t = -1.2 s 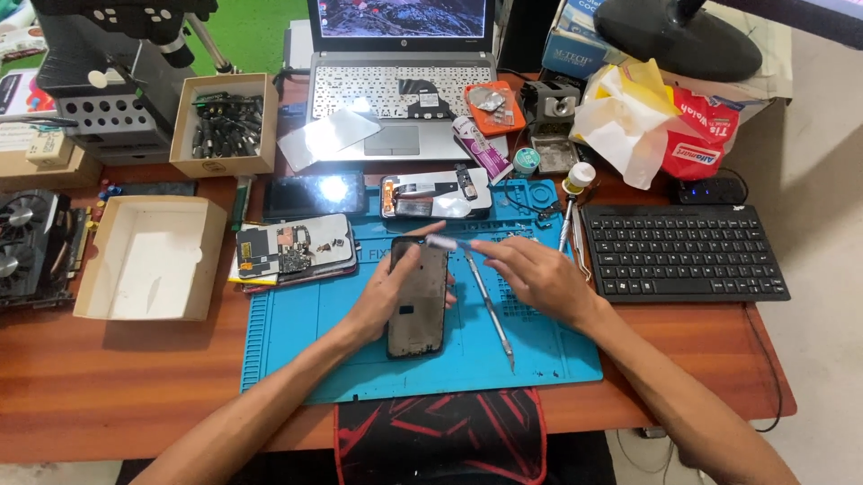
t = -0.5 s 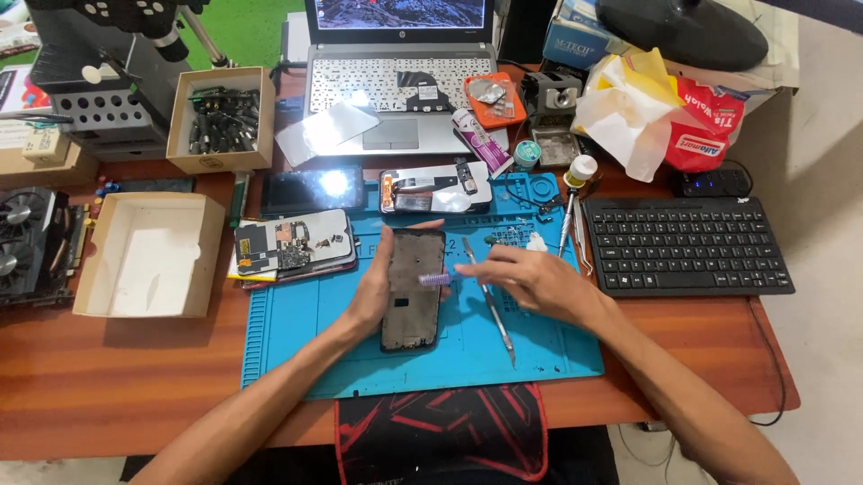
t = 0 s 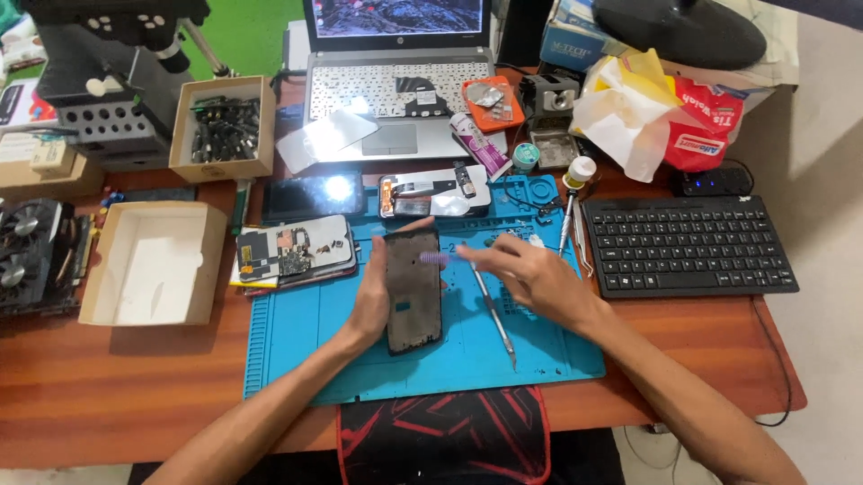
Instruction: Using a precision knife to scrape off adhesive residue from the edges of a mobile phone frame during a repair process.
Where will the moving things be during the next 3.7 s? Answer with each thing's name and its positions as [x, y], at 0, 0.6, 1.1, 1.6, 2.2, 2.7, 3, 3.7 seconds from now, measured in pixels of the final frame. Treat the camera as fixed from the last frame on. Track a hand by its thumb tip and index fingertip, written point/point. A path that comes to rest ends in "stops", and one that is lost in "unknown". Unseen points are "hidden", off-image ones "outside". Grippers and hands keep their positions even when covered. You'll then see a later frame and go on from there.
dark grey phone frame: [413, 291] [415, 291] [397, 265] [399, 269] [418, 293] [387, 263] [422, 293] [375, 255]
purple toothbrush: [446, 257] [446, 250] [438, 266] [439, 262] [432, 265] [430, 296] [453, 240] [437, 293]
left hand: [369, 236]/[438, 243] [374, 244]/[433, 219] [349, 223]/[410, 230] [347, 247]/[376, 226] [372, 246]/[438, 220] [336, 225]/[413, 231] [383, 233]/[464, 264] [324, 218]/[405, 231]
right hand: [487, 261]/[460, 255] [491, 255]/[460, 246] [483, 272]/[459, 272] [482, 272]/[454, 268] [481, 272]/[447, 267] [482, 294]/[448, 295] [501, 257]/[469, 246] [485, 292]/[454, 293]

